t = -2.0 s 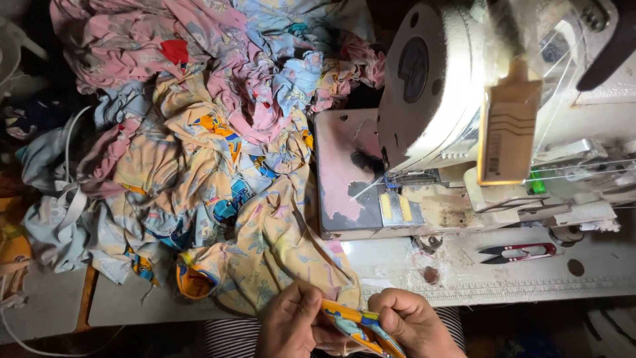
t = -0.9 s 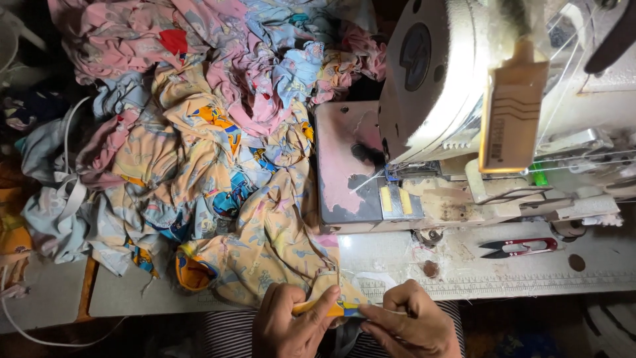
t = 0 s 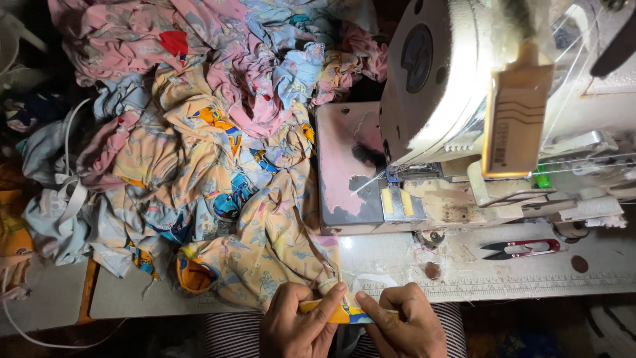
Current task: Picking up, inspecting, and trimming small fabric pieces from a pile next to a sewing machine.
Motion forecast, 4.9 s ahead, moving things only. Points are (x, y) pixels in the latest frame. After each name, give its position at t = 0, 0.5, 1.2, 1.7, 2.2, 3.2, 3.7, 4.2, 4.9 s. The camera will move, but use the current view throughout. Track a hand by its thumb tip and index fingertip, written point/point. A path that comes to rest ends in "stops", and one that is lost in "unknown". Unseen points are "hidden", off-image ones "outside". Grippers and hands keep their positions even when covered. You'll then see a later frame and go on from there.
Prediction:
peach garment with orange printed side: (276, 257) (278, 261) (341, 250) (355, 240) (345, 218) (337, 210) (323, 205) (327, 213) (328, 222)
left hand: (339, 307)/(339, 282) (328, 304)/(343, 296) (354, 184)/(348, 195) (363, 183)/(352, 192) (365, 151)/(368, 139) (370, 138)/(375, 105) (364, 157)/(368, 160) (367, 164)/(364, 174) (366, 172)/(369, 177)
right hand: (372, 312)/(361, 292) (372, 308)/(366, 293) (375, 247)/(369, 270) (377, 241)/(366, 249) (394, 229)/(384, 250) (389, 217)/(372, 243) (418, 210)/(427, 258) (413, 208)/(387, 190) (400, 195)/(385, 183)

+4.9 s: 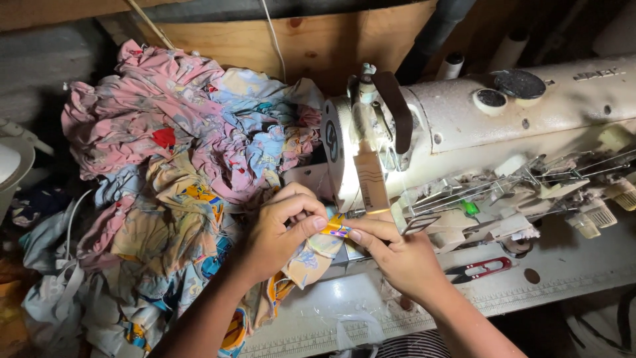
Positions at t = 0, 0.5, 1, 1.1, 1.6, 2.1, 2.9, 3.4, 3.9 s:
peach garment with orange printed side: (300, 264) (323, 261) (311, 254) (329, 244) (328, 269) (343, 247) (253, 260) (337, 276) (340, 268)
left hand: (322, 218)/(326, 222) (332, 232)/(328, 229) (293, 266)/(291, 258) (335, 262)/(332, 263) (345, 250)/(339, 242) (349, 250)/(336, 247) (366, 262)/(349, 262) (346, 253)/(338, 252) (334, 251)/(332, 253)
right hand: (357, 234)/(344, 226) (345, 256)/(352, 257) (357, 282)/(355, 289) (360, 276)/(354, 285) (349, 298)/(352, 286) (347, 279)/(352, 265) (342, 276)/(346, 280) (349, 307)/(349, 298) (346, 291)/(350, 282)

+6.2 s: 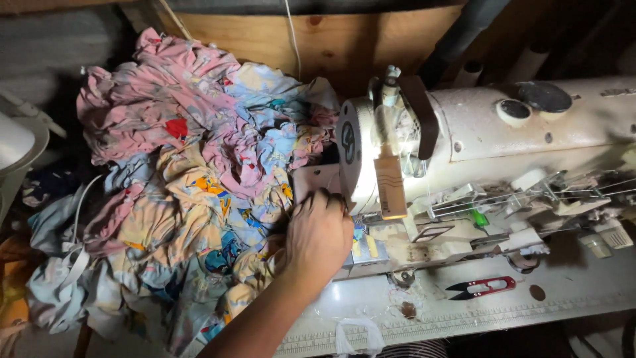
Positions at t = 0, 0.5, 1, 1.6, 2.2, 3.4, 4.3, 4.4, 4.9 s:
peach garment with orange printed side: (256, 278) (252, 277) (276, 277) (252, 276) (255, 276) (324, 301) (324, 314) (324, 312) (328, 306)
red and black thread snips: (482, 287) (482, 287) (477, 292) (399, 276) (365, 258) (363, 283) (356, 284) (353, 283) (367, 288)
left hand: (341, 217)/(337, 218) (340, 211)/(329, 219) (295, 198)/(289, 192) (315, 251)/(308, 262) (323, 265)/(313, 280) (326, 284)/(325, 288) (332, 293)/(327, 294) (331, 295)/(327, 295) (331, 298)/(332, 299)

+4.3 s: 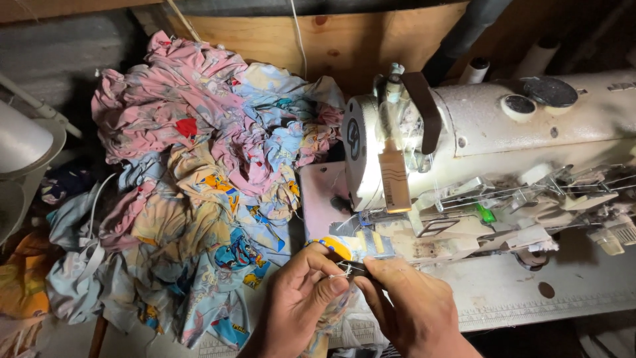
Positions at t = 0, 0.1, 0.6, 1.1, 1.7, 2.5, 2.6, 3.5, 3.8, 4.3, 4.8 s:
peach garment with orange printed side: (336, 298) (335, 297) (339, 291) (357, 288) (311, 324) (288, 320) (287, 317) (289, 305) (334, 325) (346, 335) (351, 332)
red and black thread snips: (366, 271) (363, 270) (377, 275) (399, 287) (435, 297) (451, 290) stops
left hand: (343, 279)/(338, 280) (343, 280)/(339, 282) (343, 283)/(344, 285) (380, 300)/(364, 282) (302, 281)/(292, 275) (250, 318)/(239, 309) (233, 266)/(213, 278) (367, 313)/(359, 319) (328, 297)/(319, 316) (350, 314)/(357, 301) (355, 306)/(359, 293)
right hand: (360, 284)/(368, 264) (362, 284)/(365, 265) (357, 284)/(367, 262) (379, 283)/(375, 296) (433, 308)/(430, 280) outside/(368, 354) (398, 345)/(392, 339) (374, 322)/(375, 325) (400, 289)/(396, 312) (389, 323)/(375, 317) (406, 327)/(390, 317)

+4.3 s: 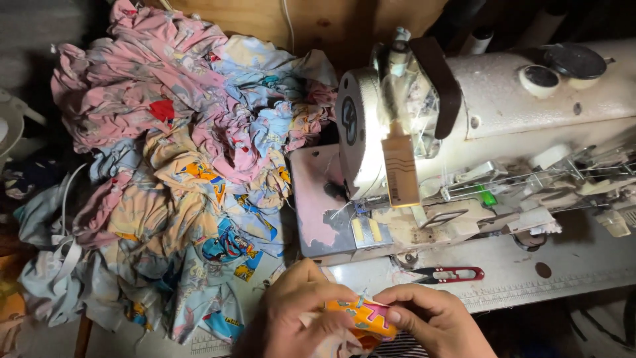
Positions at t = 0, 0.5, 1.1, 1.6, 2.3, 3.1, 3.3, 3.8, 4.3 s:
peach garment with orange printed side: (343, 328) (348, 326) (339, 322) (340, 308) (339, 322) (329, 273) (330, 269) (326, 273) (323, 263)
left hand: (347, 310)/(354, 295) (351, 299)/(357, 288) (354, 304)/(350, 289) (334, 311)/(339, 284) (338, 312)/(349, 289) (341, 194)/(330, 200) (340, 186)/(344, 168) (338, 181)/(341, 158) (317, 178)/(316, 149)
right hand: (386, 313)/(372, 306) (405, 317)/(388, 307) (376, 319)/(372, 299) (377, 318)/(376, 295) (385, 325)/(386, 297) (365, 257)/(354, 277) (369, 263)/(367, 288) (365, 280)/(352, 289) (369, 268)/(360, 287)

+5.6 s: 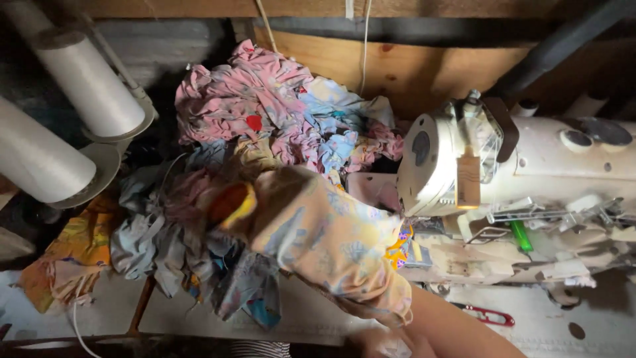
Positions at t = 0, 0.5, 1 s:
peach garment with orange printed side: (323, 239) (380, 271) (484, 304)
right hand: (288, 341)/(274, 329) (306, 190)/(294, 173) (416, 343)/(389, 313)

